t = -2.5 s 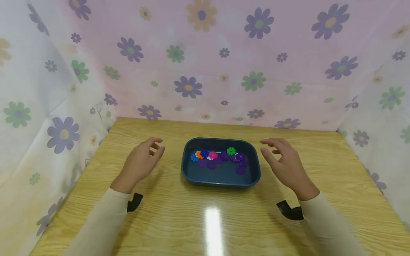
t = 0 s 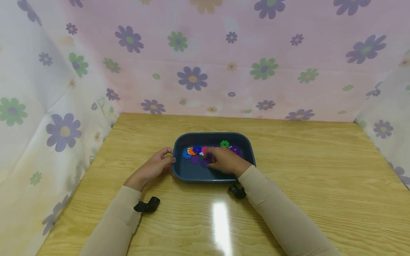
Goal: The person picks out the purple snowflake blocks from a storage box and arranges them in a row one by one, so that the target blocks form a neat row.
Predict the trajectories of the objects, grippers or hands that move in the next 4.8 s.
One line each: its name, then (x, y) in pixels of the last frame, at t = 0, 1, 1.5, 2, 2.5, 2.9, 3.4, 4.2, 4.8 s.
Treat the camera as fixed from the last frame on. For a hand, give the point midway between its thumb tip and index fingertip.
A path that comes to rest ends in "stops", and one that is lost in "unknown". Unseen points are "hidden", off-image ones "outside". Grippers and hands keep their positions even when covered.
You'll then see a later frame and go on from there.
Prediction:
purple snowflake block: (205, 163) (203, 167) (227, 147) (257, 142) (258, 158) (257, 161) (256, 163) stops
right hand: (209, 164) (211, 167) (234, 149) (264, 145) (264, 160) (265, 164) (265, 167) (263, 155) (224, 151)

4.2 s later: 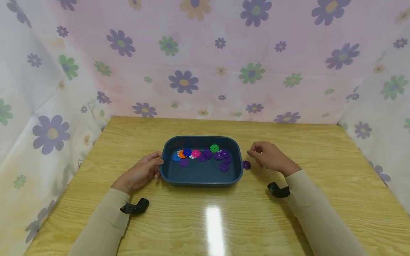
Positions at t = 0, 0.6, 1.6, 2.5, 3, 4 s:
purple snowflake block: (184, 162) (184, 162) (184, 162) (183, 167) (185, 169) (203, 161)
right hand: (253, 156) (214, 152) (185, 164) (187, 167) (189, 169) (209, 161)

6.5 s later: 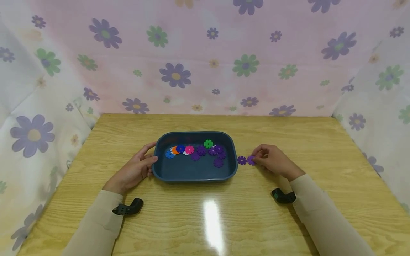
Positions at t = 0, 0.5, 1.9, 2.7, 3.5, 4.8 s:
right hand: (257, 159) (257, 158) (256, 153) (205, 147) (203, 150) (207, 144)

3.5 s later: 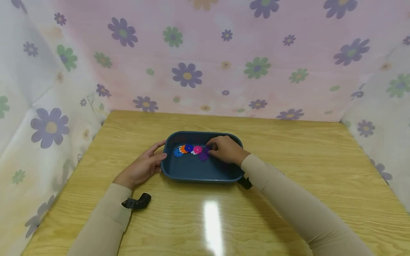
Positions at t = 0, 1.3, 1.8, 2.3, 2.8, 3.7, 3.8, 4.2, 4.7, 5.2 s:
purple snowflake block: (207, 150) (208, 144) (241, 131) (268, 142) (271, 151) (269, 162) stops
right hand: (211, 150) (215, 144) (248, 133) (273, 143) (276, 151) (274, 162) stops

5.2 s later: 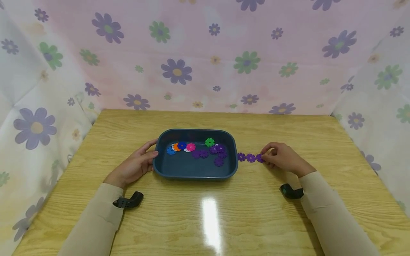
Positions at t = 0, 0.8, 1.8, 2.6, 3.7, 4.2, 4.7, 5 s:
purple snowflake block: (204, 153) (204, 153) (204, 153) (205, 152) (233, 149) (263, 144) (272, 150) (272, 154)
right hand: (266, 157) (219, 145) (204, 154) (207, 155) (238, 148) (269, 144) (277, 149) (278, 154)

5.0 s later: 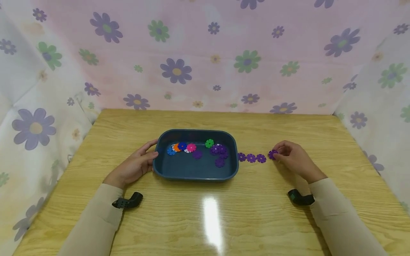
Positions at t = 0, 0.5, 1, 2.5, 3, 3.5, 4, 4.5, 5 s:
right hand: (278, 154) (277, 157) (276, 156) (219, 147) (198, 153) (197, 156) stops

